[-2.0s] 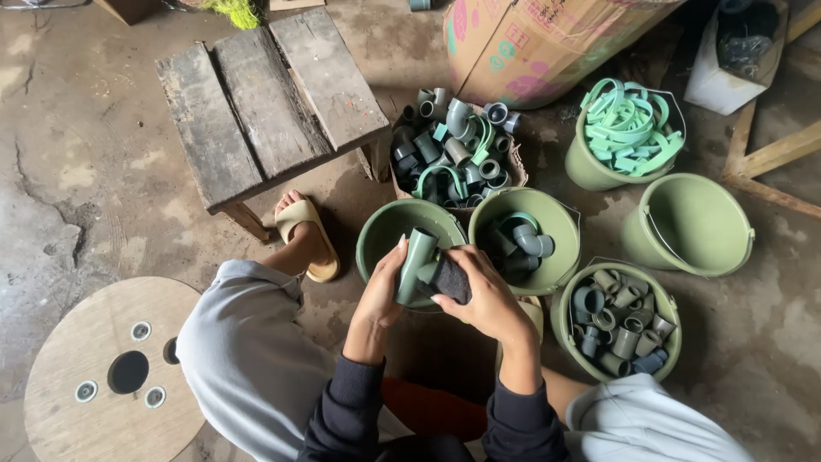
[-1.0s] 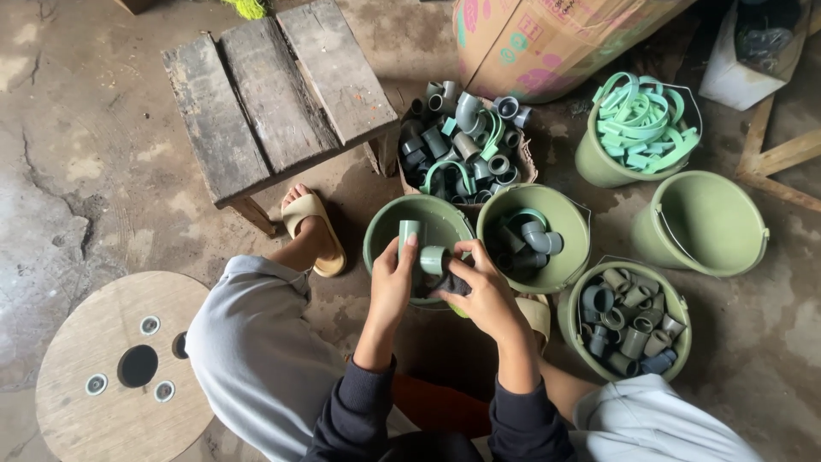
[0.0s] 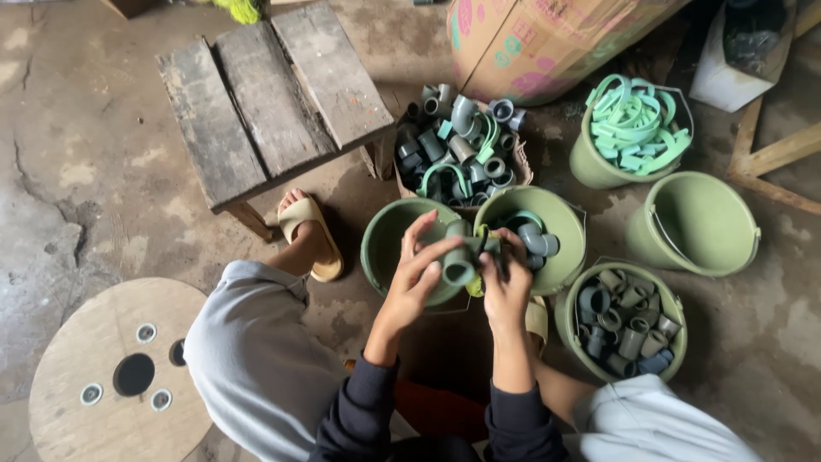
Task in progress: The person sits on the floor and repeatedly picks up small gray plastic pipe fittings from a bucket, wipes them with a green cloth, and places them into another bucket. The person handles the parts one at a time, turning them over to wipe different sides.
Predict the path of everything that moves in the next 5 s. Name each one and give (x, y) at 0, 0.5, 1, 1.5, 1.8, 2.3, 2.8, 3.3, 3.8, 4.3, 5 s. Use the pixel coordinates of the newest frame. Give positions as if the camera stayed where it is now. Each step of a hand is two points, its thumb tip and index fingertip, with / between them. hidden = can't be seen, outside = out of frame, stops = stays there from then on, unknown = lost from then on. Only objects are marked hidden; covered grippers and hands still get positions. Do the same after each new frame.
gray-green T-shaped pipe fitting: (459, 254) (464, 249) (440, 240) (431, 240) (434, 241) (420, 248) (465, 258) (453, 271) (452, 268) (429, 254) (449, 272)
green and black cloth: (482, 263) (484, 265) (517, 267) (514, 290) (514, 304) (439, 277) (471, 284) (448, 312) (457, 312) (447, 292) (469, 303)
left hand: (436, 263)/(459, 241) (457, 264)/(460, 238) (433, 251)/(435, 234) (417, 243)/(437, 234) (415, 242)/(439, 237) (414, 253)/(408, 238) (416, 269)/(405, 249) (443, 289)/(456, 279) (458, 291)/(456, 273) (435, 270)/(432, 253) (460, 297)/(456, 274)
right hand: (486, 252)/(496, 234) (468, 262)/(481, 253) (561, 251)/(532, 225) (549, 290)/(526, 280) (572, 280)/(556, 259) (427, 291)/(478, 243) (467, 280)/(535, 241) (466, 300)/(511, 240) (461, 296)/(510, 242) (454, 281)/(492, 267) (466, 303)/(499, 241)

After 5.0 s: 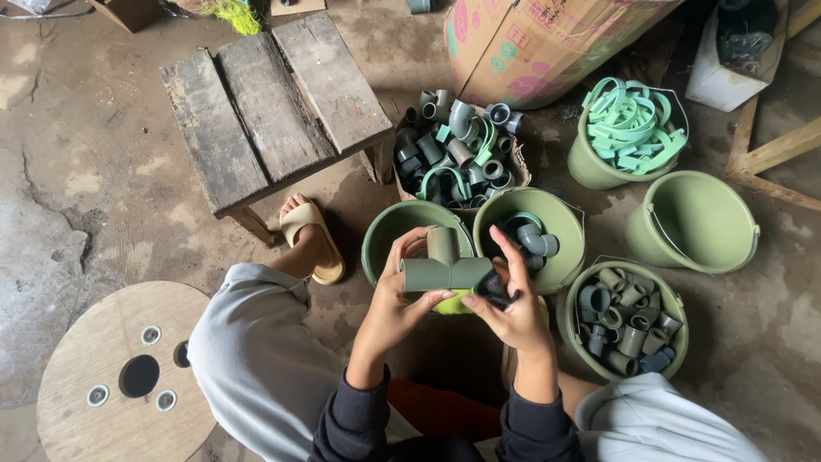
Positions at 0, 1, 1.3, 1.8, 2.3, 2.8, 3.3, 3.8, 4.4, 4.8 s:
gray-green T-shaped pipe fitting: (445, 268) (455, 263) (462, 260) (461, 257) (447, 257) (465, 265) (478, 255) (447, 251) (441, 243) (439, 238)
green and black cloth: (466, 298) (464, 300) (464, 303) (465, 296) (462, 296) (433, 271) (429, 264) (476, 283) (480, 264) (419, 260)
left hand: (456, 292)/(451, 269) (461, 285)/(462, 270) (466, 280)/(455, 261) (424, 253)/(428, 270) (397, 242)/(408, 257) (339, 236)/(359, 244) (436, 259)/(438, 223) (385, 240)/(406, 246) (379, 245)/(402, 227) (414, 261)/(384, 212)
right hand: (463, 298)/(494, 236) (462, 284)/(474, 251) (471, 280)/(485, 249) (470, 279)/(489, 251) (458, 281)/(474, 253) (465, 289)/(488, 264) (477, 275)/(496, 251) (471, 276)/(487, 246) (506, 243)/(512, 236) (461, 267)/(465, 244)

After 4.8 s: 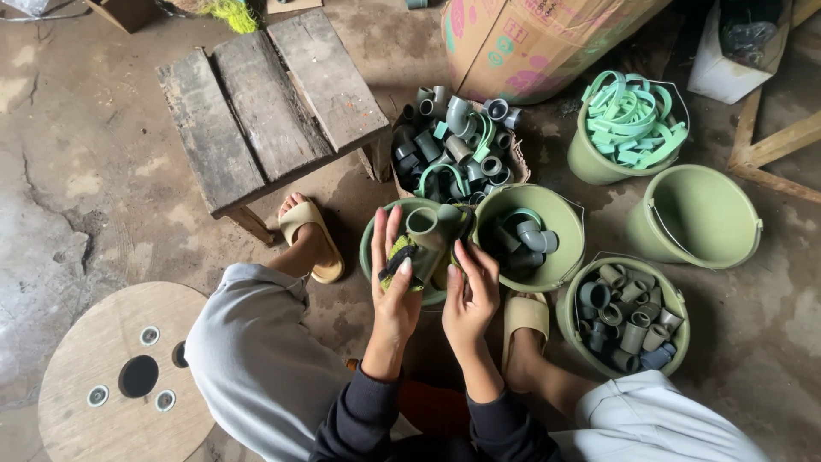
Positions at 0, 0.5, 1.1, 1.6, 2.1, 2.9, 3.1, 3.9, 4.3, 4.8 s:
gray-green T-shaped pipe fitting: (432, 237) (420, 231) (451, 238) (431, 243) (444, 265) (474, 250) (458, 260) (495, 248) (425, 267) (418, 275)
green and black cloth: (413, 261) (435, 252) (459, 239) (467, 243) (464, 282) (366, 244) (386, 237) (412, 243) (446, 227) (441, 239)
left hand: (407, 261)/(377, 212) (419, 254)/(407, 224) (439, 256)/(433, 231) (382, 252)/(418, 244) (384, 250)/(413, 235) (287, 256)/(302, 234) (367, 243)/(373, 224) (404, 247)/(385, 231) (418, 256)/(425, 238) (408, 257)/(430, 246)
right hand: (456, 266)/(460, 243) (440, 284)/(463, 287) (476, 256)/(493, 249) (479, 258)/(479, 249) (450, 282)/(475, 242) (472, 268)/(496, 247) (457, 275)/(479, 250) (489, 267)/(520, 246) (425, 286)/(441, 269) (452, 263)/(453, 231)

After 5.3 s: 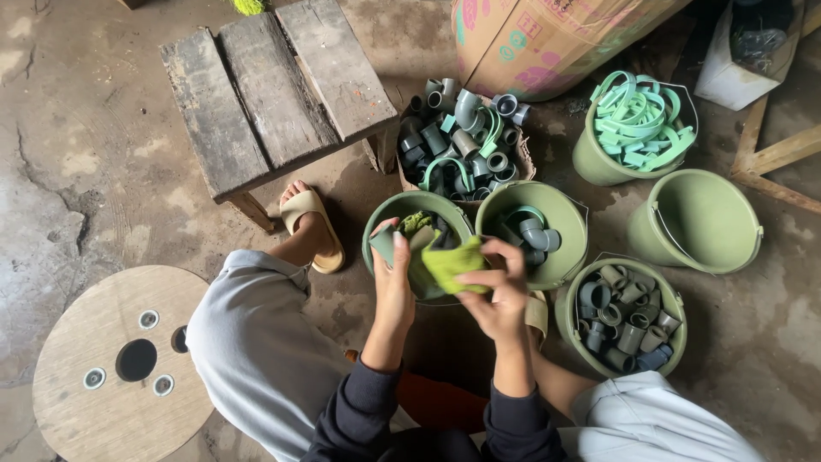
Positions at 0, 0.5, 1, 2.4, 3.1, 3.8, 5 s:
gray-green T-shaped pipe fitting: (391, 245) (443, 271) (413, 262) (404, 262) (409, 261) (458, 268) (538, 240)
green and black cloth: (444, 261) (470, 253) (442, 265) (441, 268) (436, 281) (500, 273) (541, 270)
left hand: (394, 232)/(391, 218) (412, 248)/(421, 231) (385, 225)/(413, 233) (357, 237)/(387, 231) (378, 239)/(389, 226) (440, 268)/(453, 253) (525, 232)/(507, 239)
right hand: (459, 289)/(463, 277) (470, 262)/(466, 246) (428, 281)/(424, 267) (443, 266)/(447, 260) (423, 289)/(434, 276) (491, 264)/(505, 252) (559, 257)/(563, 262)

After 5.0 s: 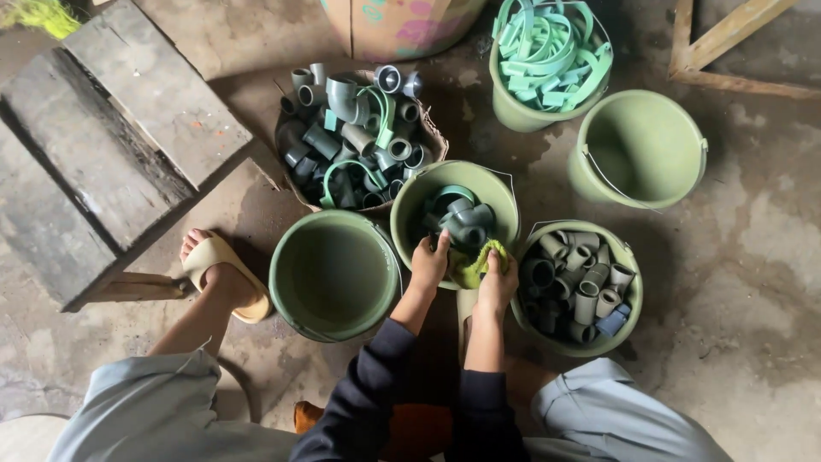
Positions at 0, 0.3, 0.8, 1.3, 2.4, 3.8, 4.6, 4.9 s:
green and black cloth: (477, 264) (474, 259) (408, 315) (356, 410) (297, 305) (319, 281) (278, 264) (278, 264)
left hand: (447, 230)/(436, 236) (428, 246)/(426, 240) (376, 365)/(376, 315) (390, 461)/(340, 353) (326, 284)/(324, 284) (322, 270)/(317, 269) (321, 246)/(339, 249) (304, 250)/(311, 234)
right hand: (492, 247)/(499, 248) (514, 240)/(517, 237) (503, 281)/(515, 266) (374, 396)/(373, 364) (337, 319)/(354, 323) (339, 297)/(354, 302) (294, 328)/(292, 274) (289, 271)/(292, 255)

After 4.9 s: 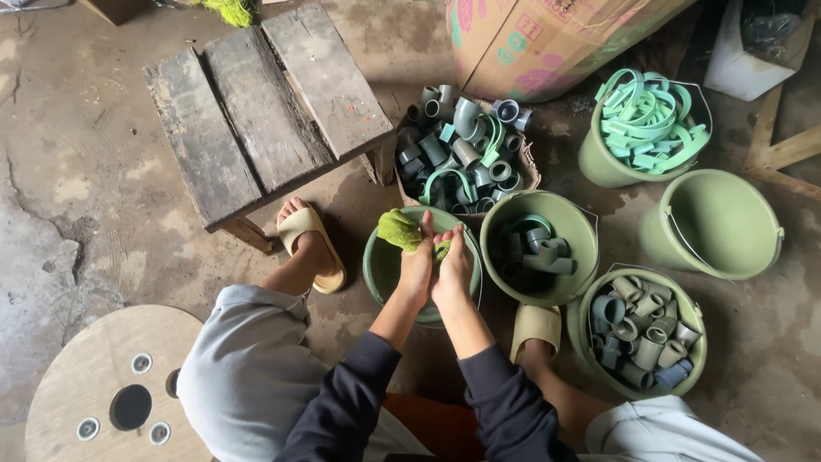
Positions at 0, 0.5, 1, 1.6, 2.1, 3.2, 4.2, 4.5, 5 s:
green and black cloth: (407, 234) (410, 239) (414, 246) (459, 270) hidden (447, 265) (430, 258) (453, 256) (451, 305)
left hand: (430, 228)/(432, 219) (448, 229)/(439, 228) (405, 211)/(424, 223) (506, 301)/(490, 300) (495, 285)/(492, 284) (396, 229)/(407, 251) (476, 299)/(467, 296) (436, 277)/(434, 281) (474, 303)/(461, 286)
right hand: (425, 238)/(422, 229) (444, 203)/(435, 226) (407, 284)/(412, 294) (411, 240)/(429, 257) (419, 224)/(424, 242) (490, 212)/(482, 243) (410, 210)/(406, 232) (455, 198)/(427, 224) (490, 242)/(450, 249)

